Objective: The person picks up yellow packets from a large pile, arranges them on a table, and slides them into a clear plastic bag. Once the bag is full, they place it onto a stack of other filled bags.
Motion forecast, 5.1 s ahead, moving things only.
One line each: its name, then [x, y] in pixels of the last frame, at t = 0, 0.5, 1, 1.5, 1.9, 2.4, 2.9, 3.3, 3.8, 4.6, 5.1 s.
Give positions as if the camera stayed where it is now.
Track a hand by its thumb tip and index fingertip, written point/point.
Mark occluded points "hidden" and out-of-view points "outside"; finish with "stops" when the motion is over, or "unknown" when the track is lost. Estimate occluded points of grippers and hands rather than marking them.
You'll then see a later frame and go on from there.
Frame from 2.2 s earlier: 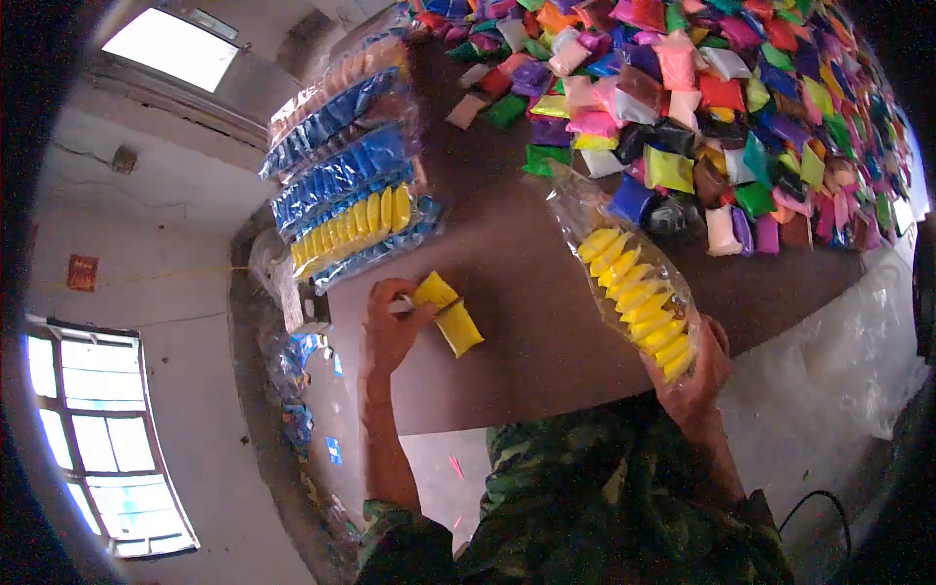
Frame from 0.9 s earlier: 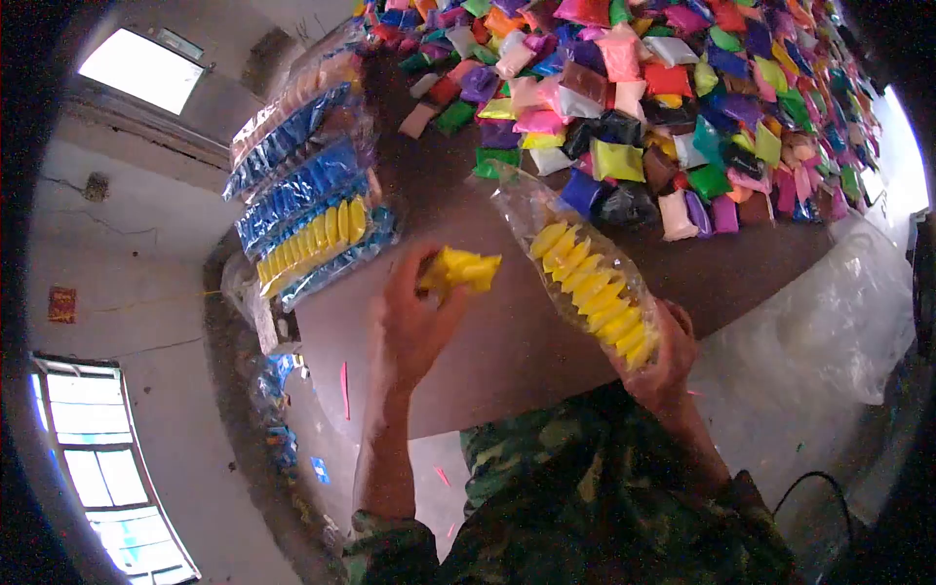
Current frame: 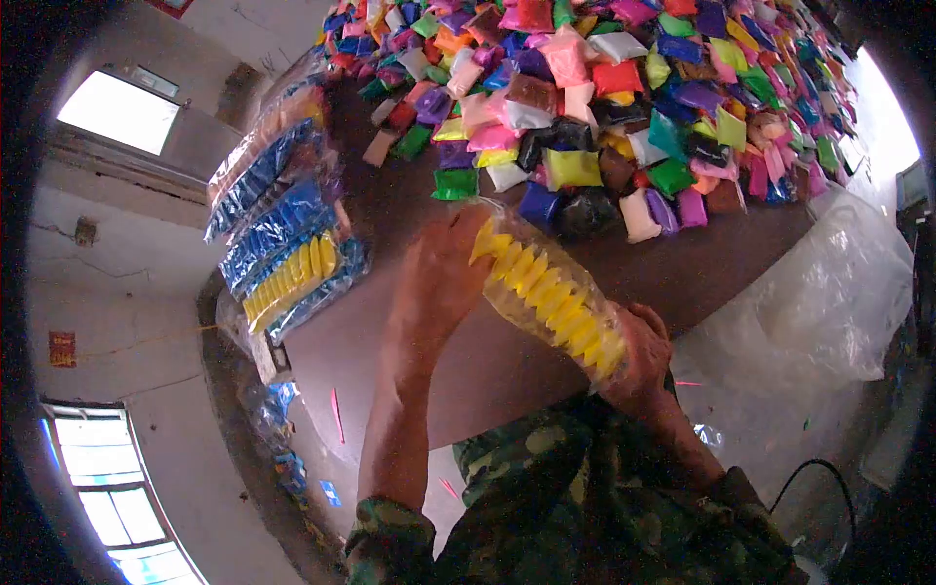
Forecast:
clear plastic bag of yellow packets: [556, 297] [549, 294] [544, 290] [523, 314] [466, 357] [459, 368] [457, 372] [456, 374] [458, 367] [455, 362] [445, 371]
left hand: [480, 258]/[476, 215] [485, 261]/[483, 234] [459, 267]/[442, 210] [447, 310]/[429, 266] [401, 394]/[377, 373] [397, 408]/[365, 374] [400, 400]/[375, 373] [393, 413]/[355, 390] [477, 390]/[461, 368] [493, 391]/[477, 364] [489, 406]/[459, 379]
right hand: [583, 352]/[607, 313] [572, 361]/[613, 306] [570, 366]/[609, 308] [565, 380]/[588, 307] [526, 382]/[527, 309] [528, 372]/[536, 327] [511, 373]/[520, 324] [513, 366]/[522, 322] [514, 369]/[521, 325] [533, 343]/[524, 331] [521, 408]/[524, 328]

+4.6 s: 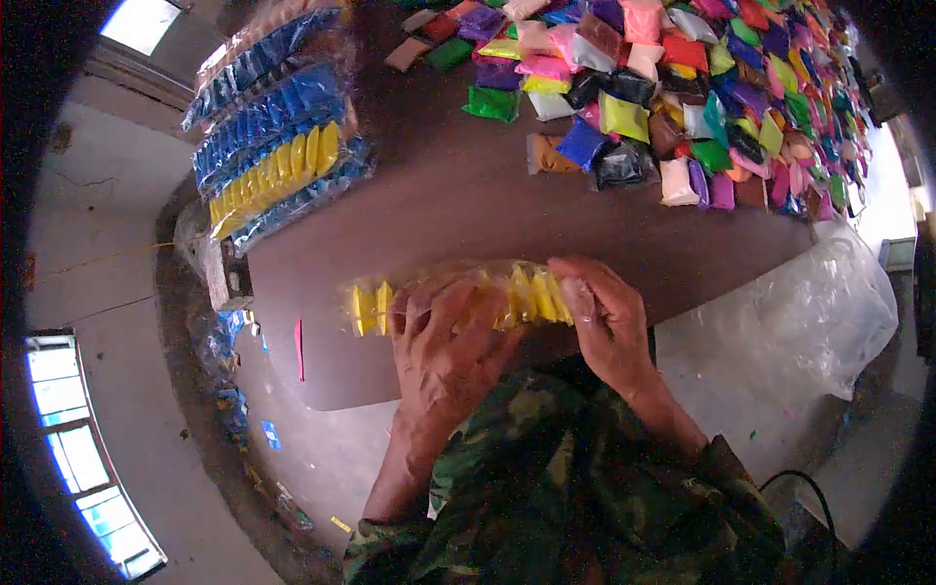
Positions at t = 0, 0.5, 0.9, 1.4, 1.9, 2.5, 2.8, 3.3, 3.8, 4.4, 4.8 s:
clear plastic bag of yellow packets: [471, 292] [459, 301] [457, 306] [456, 313] [461, 336] [452, 334] [449, 337] [448, 338] [446, 344] [455, 338] [461, 329]
left hand: [506, 333]/[498, 297] [504, 349]/[482, 311] [370, 350]/[297, 306] [376, 338]/[349, 309] [374, 353]/[360, 332] [373, 356]/[360, 341] [365, 356]/[356, 346] [356, 358]/[351, 344] [335, 381]/[343, 359] [415, 351]/[388, 293] [455, 355]/[439, 319]
right hand: [572, 282]/[558, 268] [542, 355]/[560, 265] [540, 338]/[549, 268] [546, 319]/[551, 278] [538, 307]/[541, 287] [534, 303]/[528, 290] [537, 308]/[538, 304] [543, 312]/[545, 308] [553, 306]/[545, 306] [554, 312]/[544, 314] [550, 308]/[544, 306]

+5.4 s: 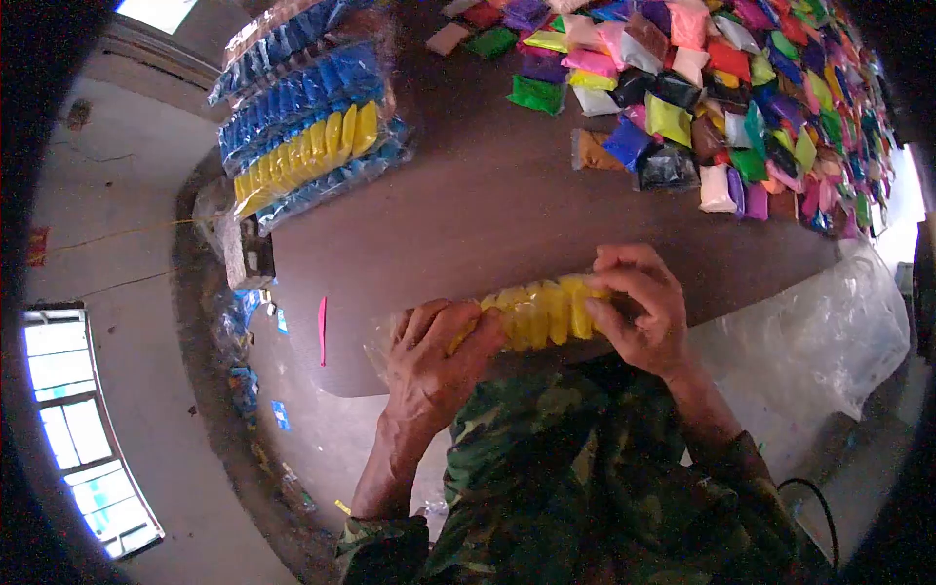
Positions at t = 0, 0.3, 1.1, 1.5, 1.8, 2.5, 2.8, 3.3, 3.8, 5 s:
clear plastic bag of yellow packets: [507, 317] [507, 315] [505, 310] [511, 312] [516, 314] [483, 324] [484, 322] [486, 323] [474, 310] [476, 280]
left hand: [488, 344]/[492, 323] [480, 339]/[483, 322] [471, 339]/[489, 317] [482, 334]/[493, 319] [481, 335]/[488, 312] [437, 360]/[422, 329] [419, 358]/[403, 330] [406, 363]/[378, 331] [357, 316]/[348, 297] [382, 321]/[363, 289]
right hand: [593, 307]/[590, 278] [568, 310]/[554, 266] [573, 318]/[558, 308] [586, 340]/[568, 312] [595, 344]/[578, 323] [591, 333]/[577, 318] [590, 332]/[578, 317] [596, 329]/[595, 299] [590, 256]/[594, 219] [585, 275]/[595, 220]

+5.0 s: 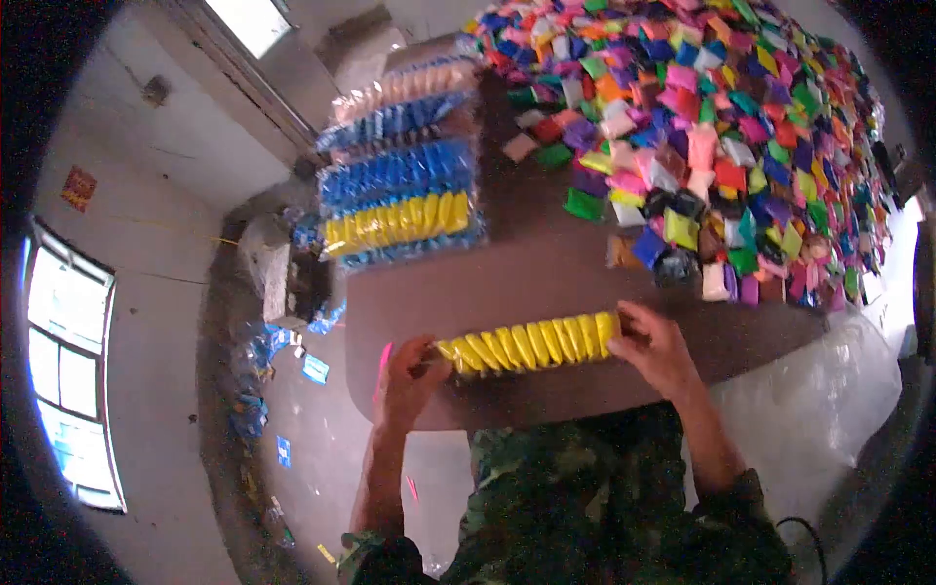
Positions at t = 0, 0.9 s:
clear plastic bag of yellow packets: [526, 344] [376, 141]
left hand: [443, 367]/[429, 340] [296, 167]/[306, 161]
right hand: [611, 344]/[620, 306] [448, 121]/[462, 111]

